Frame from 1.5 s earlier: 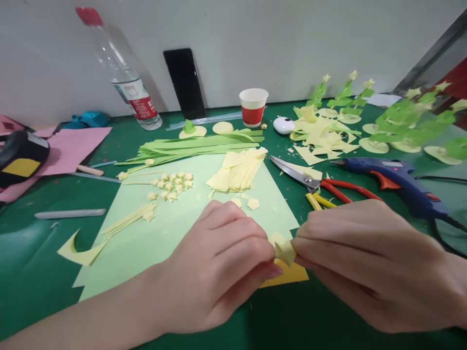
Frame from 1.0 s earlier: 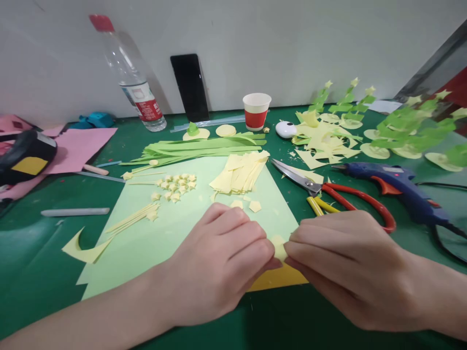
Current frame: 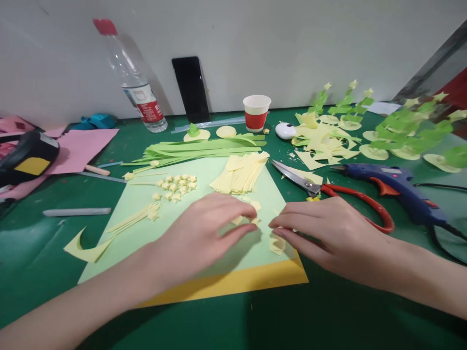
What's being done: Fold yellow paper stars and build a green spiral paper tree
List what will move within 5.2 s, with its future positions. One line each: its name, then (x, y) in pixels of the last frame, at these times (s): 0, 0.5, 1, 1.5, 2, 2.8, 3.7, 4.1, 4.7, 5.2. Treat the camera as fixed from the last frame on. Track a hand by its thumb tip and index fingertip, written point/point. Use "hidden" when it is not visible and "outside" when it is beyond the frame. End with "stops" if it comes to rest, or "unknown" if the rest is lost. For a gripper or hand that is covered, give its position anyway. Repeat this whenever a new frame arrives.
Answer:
yellow paper star: (255, 222) (200, 180) stops
yellow folded paper pentagon / star: (256, 205) (256, 205) (256, 205) (258, 212) (266, 210) (271, 233) (270, 240) (272, 235) (275, 237) (279, 244)
left hand: (250, 219)/(250, 219) (201, 177)/(198, 180) (199, 175)/(213, 180) (235, 195)/(240, 203) (246, 207)/(246, 234) (265, 227)/(263, 250) (262, 241)/(247, 270) (266, 230)/(256, 266) (261, 237)/(255, 240) (273, 248)/(257, 249)
right hand: (279, 228)/(275, 238) (283, 211)/(278, 222) (282, 213)/(272, 213) (265, 213)/(257, 211) (267, 212)/(264, 216) (275, 230)/(263, 230) (277, 244)/(266, 245) (274, 239)/(263, 231) (280, 239)/(268, 232) (281, 247)/(268, 245)

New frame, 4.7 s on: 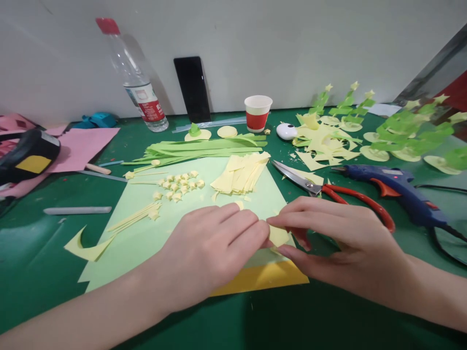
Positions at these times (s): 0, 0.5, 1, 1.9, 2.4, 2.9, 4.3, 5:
yellow folded paper pentagon / star: (278, 236) (281, 243) (283, 248) (279, 240) (280, 233) (280, 229) (281, 240) (281, 244)
left hand: (264, 236)/(257, 240) (275, 247)/(259, 248) (269, 245)/(252, 262) (268, 247)/(263, 260) (272, 234)/(274, 259) (267, 232)/(265, 258) (277, 245)/(260, 247) (267, 245)/(260, 252)
right hand: (282, 239)/(270, 231) (283, 247)/(270, 245) (286, 247)/(272, 250) (278, 241)/(269, 253) (270, 224)/(268, 228) (275, 248)/(263, 226) (281, 242)/(267, 236) (284, 247)/(266, 247)

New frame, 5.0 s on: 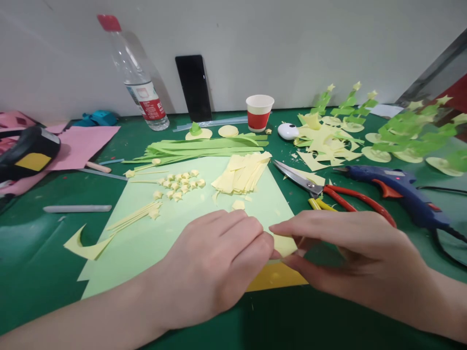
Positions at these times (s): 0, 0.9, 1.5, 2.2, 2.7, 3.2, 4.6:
yellow folded paper pentagon / star: (284, 245) (278, 239) (282, 245) (281, 250) (281, 248) (276, 236) (282, 241)
left hand: (270, 245)/(262, 253) (269, 240)/(259, 250) (276, 242)/(271, 261) (275, 243)/(272, 277) (274, 240)/(267, 274) (269, 229)/(266, 265) (276, 236)/(273, 266)
right hand: (286, 248)/(269, 248) (275, 241)/(283, 274) (276, 238)/(286, 257) (273, 253)/(296, 276) (272, 246)/(292, 263) (273, 228)/(283, 250) (281, 237)/(289, 252)

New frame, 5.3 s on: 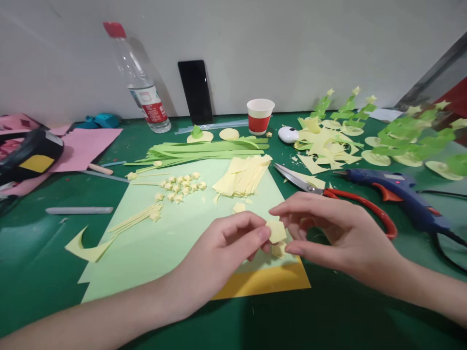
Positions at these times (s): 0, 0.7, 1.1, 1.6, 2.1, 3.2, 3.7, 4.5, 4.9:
yellow folded paper pentagon / star: (277, 231) (290, 244) (288, 250) (288, 252) (287, 253) (273, 243) (282, 235) (277, 245) (273, 250)
left hand: (272, 230)/(271, 256) (273, 250)/(272, 255) (277, 258)/(264, 263) (267, 252)/(262, 269) (275, 251)/(250, 280) (266, 253)/(258, 270) (268, 249)/(258, 266) (263, 248)/(260, 258) (253, 258)/(261, 273)
right hand: (277, 243)/(272, 230) (287, 254)/(279, 237) (286, 257)/(279, 247) (285, 257)/(273, 251) (283, 258)/(269, 255) (276, 252)/(267, 239) (286, 243)/(266, 230) (289, 253)/(263, 245) (283, 258)/(267, 247)

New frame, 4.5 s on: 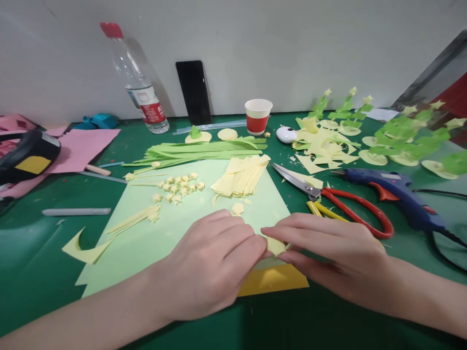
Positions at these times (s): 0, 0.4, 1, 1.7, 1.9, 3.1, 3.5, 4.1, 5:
yellow folded paper pentagon / star: (274, 245) (271, 250) (274, 241) (274, 241) (274, 241) (277, 238) (277, 242) (275, 248) (274, 235)
left hand: (260, 248)/(257, 258) (250, 258)/(258, 272) (262, 245)/(252, 254) (254, 242)/(253, 247) (257, 243)/(254, 247) (268, 250)/(258, 251) (268, 244)/(258, 244) (262, 248)/(256, 261) (265, 241)/(250, 247)
right hand: (285, 252)/(260, 245) (280, 258)/(265, 247) (282, 248)/(266, 239) (290, 246)/(263, 246) (289, 246)/(263, 242) (291, 242)/(273, 239) (290, 250)/(272, 247) unknown

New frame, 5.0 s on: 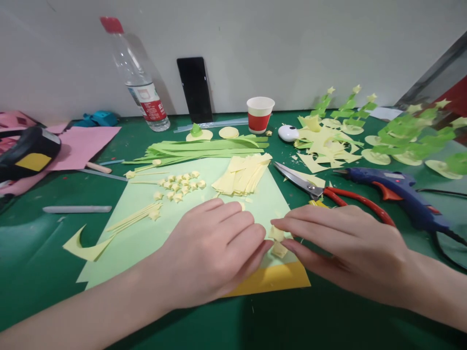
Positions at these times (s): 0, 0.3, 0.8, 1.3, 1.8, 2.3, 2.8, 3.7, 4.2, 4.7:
yellow folded paper pentagon / star: (277, 234) (280, 240) (274, 256) (275, 242) (278, 251) (279, 244) (280, 242) (283, 258) (286, 259) (278, 242)
left hand: (268, 240)/(253, 246) (263, 240)/(258, 245) (260, 260)/(253, 285) (253, 247)/(256, 255) (258, 254)/(256, 270) (273, 247)/(261, 245) (272, 246)/(256, 253) (254, 255)/(262, 276) (278, 256)/(270, 270) (276, 250)/(265, 251)
right hand: (291, 240)/(278, 238) (290, 244)/(279, 249) (289, 253)/(282, 272) unknown

